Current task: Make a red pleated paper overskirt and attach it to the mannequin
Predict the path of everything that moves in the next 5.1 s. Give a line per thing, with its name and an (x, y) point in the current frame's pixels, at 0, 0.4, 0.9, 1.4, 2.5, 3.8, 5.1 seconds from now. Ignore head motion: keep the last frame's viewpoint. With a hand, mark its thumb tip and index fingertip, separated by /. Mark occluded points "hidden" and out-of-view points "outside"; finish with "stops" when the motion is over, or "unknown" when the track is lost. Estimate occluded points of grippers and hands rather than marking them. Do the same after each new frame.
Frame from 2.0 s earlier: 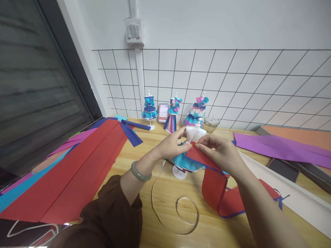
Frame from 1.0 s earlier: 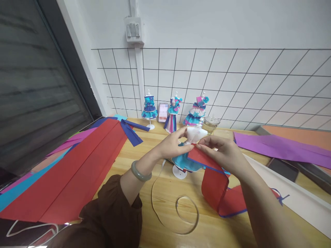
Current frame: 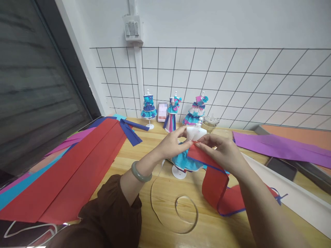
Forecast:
red paper strip with blue trim: (214, 183) (215, 182) (214, 181) (214, 181) (216, 177) (215, 177) (213, 174)

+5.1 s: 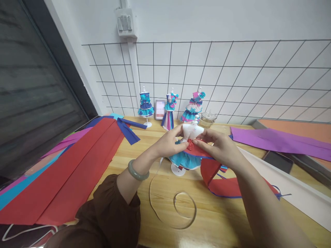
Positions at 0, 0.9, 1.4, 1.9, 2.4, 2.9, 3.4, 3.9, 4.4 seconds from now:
white mini mannequin with turquoise skirt: (186, 155) (188, 154) (195, 150) (197, 151) (191, 153) (189, 154) (186, 155) (186, 155) (190, 157)
left hand: (189, 144)/(196, 128) (181, 138)/(192, 119) (192, 143)/(194, 143) (191, 147)/(190, 151) (196, 140)/(189, 125) (195, 142)/(195, 133) (194, 141)/(194, 134) (193, 142)/(196, 135) (196, 144)/(199, 137)
right hand: (194, 141)/(197, 142) (197, 140)/(198, 121) (201, 135)/(206, 120) (202, 134)/(207, 119) (199, 137)/(202, 121) (200, 138)/(199, 119) (200, 138)/(196, 142) (197, 143)/(200, 147) (200, 144)/(198, 147)

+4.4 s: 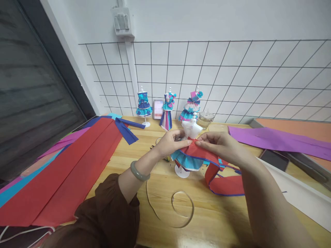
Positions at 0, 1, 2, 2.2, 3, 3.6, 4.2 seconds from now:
right hand: (197, 143)/(195, 146) (197, 145)/(197, 148) (195, 145)/(201, 149) (196, 146)/(199, 149) (196, 145)/(200, 150) (197, 148)/(196, 149) (200, 150)/(196, 152)

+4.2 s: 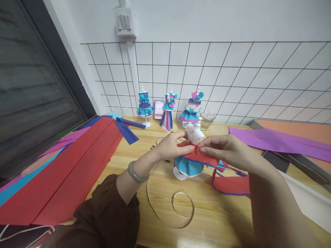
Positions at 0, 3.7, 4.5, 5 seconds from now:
left hand: (195, 149)/(197, 140) (197, 155)/(204, 141) (197, 155)/(204, 142) (197, 155)/(206, 140)
right hand: (202, 151)/(197, 152) (203, 152)/(201, 153) (203, 154)/(201, 156) (205, 157)/(200, 157)

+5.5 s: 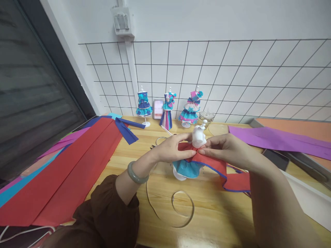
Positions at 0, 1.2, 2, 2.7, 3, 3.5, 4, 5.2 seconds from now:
white mini mannequin with turquoise skirt: (189, 161) (185, 155) (183, 156) (185, 160) (185, 160) (186, 161) (188, 160) (192, 152)
red paper strip with blue trim: (219, 167) (214, 167) (208, 159) (210, 163) (207, 161) (207, 162) (205, 158) (204, 152)
left hand: (196, 154)/(204, 140) (192, 139)/(192, 136) (190, 140)/(191, 135) (195, 147)/(198, 136) (195, 148)/(196, 140) (197, 148)/(196, 139) (192, 139)/(187, 136) (184, 142)/(187, 132)
right hand: (201, 153)/(200, 155) (197, 146)/(190, 146) (197, 141)/(195, 141) (193, 150)/(193, 154) (198, 150)/(194, 135) (197, 147)/(194, 123) (199, 145)/(195, 125) (201, 139)/(204, 120)

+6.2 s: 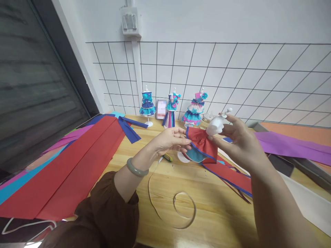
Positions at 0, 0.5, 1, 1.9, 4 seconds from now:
white mini mannequin with turquoise skirt: (198, 150) (199, 148) (198, 148) (199, 148) (189, 152)
left hand: (193, 143)/(189, 136) (193, 142)/(192, 129) (197, 145)/(192, 124) (199, 151)/(198, 129) (197, 142)/(202, 134)

